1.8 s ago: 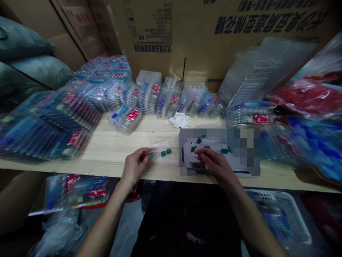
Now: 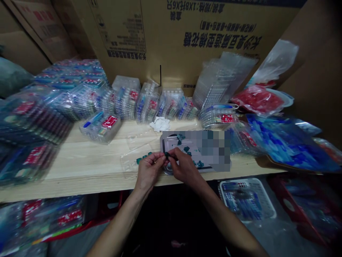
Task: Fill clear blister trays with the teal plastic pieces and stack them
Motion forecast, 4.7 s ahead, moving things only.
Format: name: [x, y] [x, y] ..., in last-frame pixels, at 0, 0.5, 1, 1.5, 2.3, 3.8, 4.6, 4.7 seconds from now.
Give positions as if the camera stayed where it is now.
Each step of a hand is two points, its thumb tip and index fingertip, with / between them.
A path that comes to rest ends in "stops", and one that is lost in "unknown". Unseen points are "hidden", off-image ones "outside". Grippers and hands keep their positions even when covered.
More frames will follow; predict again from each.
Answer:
teal plastic piece: [167, 155] [168, 161] [159, 170] [149, 169] [132, 166] stops
teal plastic piece: hidden hidden hidden hidden [173, 156] [159, 162] [156, 169] [140, 167]
left hand: [168, 157]/[166, 156] [166, 164]/[167, 164] [153, 169]/[154, 165] [133, 165]/[136, 162] [173, 157]/[172, 154] [160, 164]/[159, 157] [152, 170]/[154, 165] [137, 169]/[139, 165]
right hand: [169, 159]/[167, 158] [172, 162]/[169, 160] [165, 173]/[162, 170] [199, 151]/[195, 151] [175, 159]/[173, 155] [162, 165]/[163, 163] [160, 169]/[159, 168] [157, 169]/[155, 164]

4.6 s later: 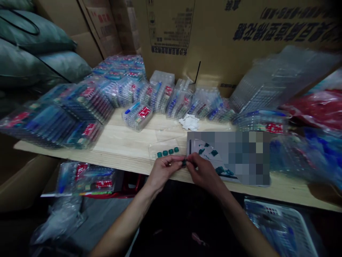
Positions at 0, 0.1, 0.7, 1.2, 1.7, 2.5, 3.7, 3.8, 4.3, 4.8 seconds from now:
clear blister tray: [164, 150] [164, 150] [164, 150] [159, 161] [131, 110] [136, 110] [113, 141] stops
clear blister tray: [169, 133] [169, 133] [169, 133] [169, 133] hidden hidden [158, 149] [162, 148] [168, 148] [176, 151]
blister pack with red and blue items: [138, 114] [138, 114] [138, 114] [138, 114] [138, 114] [137, 111] [114, 141] stops
teal plastic piece: [165, 153] [165, 153] [165, 153] [160, 164] [130, 109] hidden hidden hidden hidden hidden
teal plastic piece: [159, 154] [159, 154] [159, 154] [155, 167] [125, 115] hidden hidden hidden hidden hidden
teal plastic piece: [184, 163] [169, 157] [155, 158] hidden hidden hidden hidden hidden hidden hidden
left hand: [181, 162]/[183, 158] [168, 158]/[168, 154] [156, 158]/[159, 157] [151, 179]/[158, 172] [120, 117]/[118, 112] [126, 113]/[126, 108] [149, 144]/[151, 140] [159, 149]/[158, 141] [162, 152]/[162, 148] [175, 152]/[171, 146]
right hand: [188, 163]/[186, 162] [185, 163]/[184, 157] [189, 162]/[186, 164] [185, 160]/[181, 161] [155, 127]/[157, 122] [142, 114]/[142, 111] [171, 161]/[163, 151] [173, 168]/[163, 159] [202, 158]/[195, 148] [202, 152]/[201, 147]

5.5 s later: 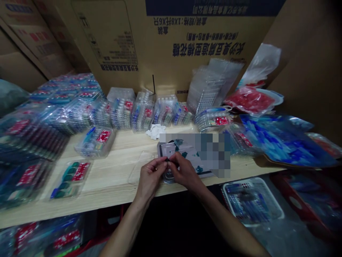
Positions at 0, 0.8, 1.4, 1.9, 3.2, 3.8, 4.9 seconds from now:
teal plastic piece: [168, 163] [168, 167] [166, 169] [165, 169] [154, 156] hidden [150, 154]
teal plastic piece: hidden hidden hidden hidden hidden [171, 157] [150, 161]
left hand: [169, 163]/[167, 158] [168, 169]/[170, 164] [167, 170]/[168, 165] [164, 171]/[166, 163] [154, 158]/[158, 156] [155, 157]/[156, 152] [149, 161]/[152, 160]
right hand: [170, 164]/[170, 164] [172, 169]/[170, 168] [170, 168]/[168, 168] [170, 172]/[167, 170] [187, 161]/[181, 154] [173, 161]/[170, 154] [187, 167]/[185, 165]

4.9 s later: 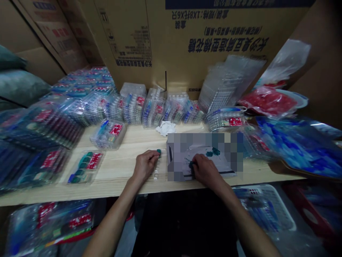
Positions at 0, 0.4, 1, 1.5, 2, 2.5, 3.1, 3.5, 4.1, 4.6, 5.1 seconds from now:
teal plastic piece: hidden [186, 157] [173, 157] [171, 159] [171, 158] [157, 158] [163, 159] [162, 159] stops
teal plastic piece: hidden hidden hidden hidden hidden hidden [197, 167] [181, 160] [162, 161] [159, 162] [159, 162]
left hand: [158, 156]/[161, 155] [158, 159]/[161, 158] [173, 159]/[172, 155] [174, 158]/[173, 160] [170, 159]/[170, 157] [158, 156]/[158, 153] [162, 158]/[164, 154] [180, 160]/[178, 156] [161, 167]/[166, 164] [159, 164]/[161, 159] [160, 165]/[158, 159]
right hand: [196, 165]/[194, 163] [189, 158]/[187, 156] [175, 158]/[175, 156] [173, 159]/[175, 159] [177, 159]/[173, 157] [186, 154]/[183, 151] [200, 169]/[198, 164] [184, 165]/[180, 158] [198, 159]/[197, 156] [184, 161]/[182, 161] [161, 169]/[157, 165]

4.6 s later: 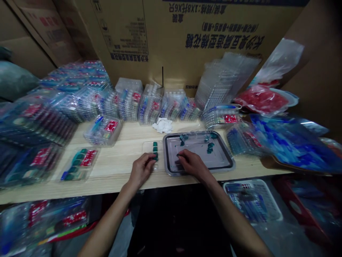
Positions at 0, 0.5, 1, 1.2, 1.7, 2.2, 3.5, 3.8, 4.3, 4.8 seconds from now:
teal plastic piece: hidden [159, 168] [160, 170] [161, 170] [164, 168] [167, 166] [162, 156] [163, 159] stops
left hand: [155, 160]/[157, 155] [156, 161]/[154, 155] [158, 166]/[155, 154] [155, 168]/[158, 156] [154, 162]/[154, 157] [156, 163]/[160, 160] [163, 158]/[161, 152] [163, 160]/[163, 154] [164, 160]/[164, 155] [160, 160]/[161, 157]
right hand: [180, 157]/[178, 158] [157, 165]/[153, 161] [157, 168]/[155, 162] [160, 168]/[156, 165] [167, 160]/[163, 157] [168, 162]/[164, 162] [164, 159]/[164, 158] [164, 160]/[168, 161] stops

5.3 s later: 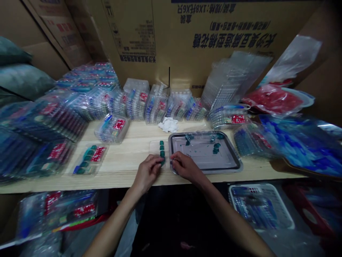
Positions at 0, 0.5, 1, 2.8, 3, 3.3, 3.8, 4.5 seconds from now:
clear blister tray: [157, 154] [157, 154] [157, 154] [104, 130] [105, 125] [100, 121] [72, 167] [82, 165]
blister pack with red and blue items: [112, 128] [112, 128] [112, 128] [106, 131] [108, 127] [101, 122] [76, 166] [85, 164]
teal plastic piece: [161, 143] [161, 143] [161, 143] hidden hidden [82, 107] [43, 155] hidden
teal plastic piece: [162, 148] [162, 148] [162, 148] hidden hidden [99, 113] [68, 158] hidden
teal plastic piece: [162, 153] [162, 153] [162, 153] hidden hidden [79, 119] [37, 167] hidden
teal plastic piece: hidden hidden [158, 165] hidden hidden [103, 125] [74, 169] hidden
teal plastic piece: [162, 162] [160, 167] [159, 172] hidden hidden [103, 132] [71, 176] hidden
left hand: [162, 164]/[165, 160] [163, 167]/[170, 159] [158, 187]/[158, 169] [100, 132]/[100, 128] [103, 133]/[99, 124] [90, 130]/[86, 118] [66, 173]/[67, 163] [97, 171]/[83, 159]
right hand: [174, 162]/[170, 160] [173, 164]/[169, 165] [172, 162]/[169, 163] [109, 126]/[112, 128] [117, 127]/[119, 128] [115, 124]/[115, 121] [82, 171]/[79, 168] [118, 164]/[111, 161]

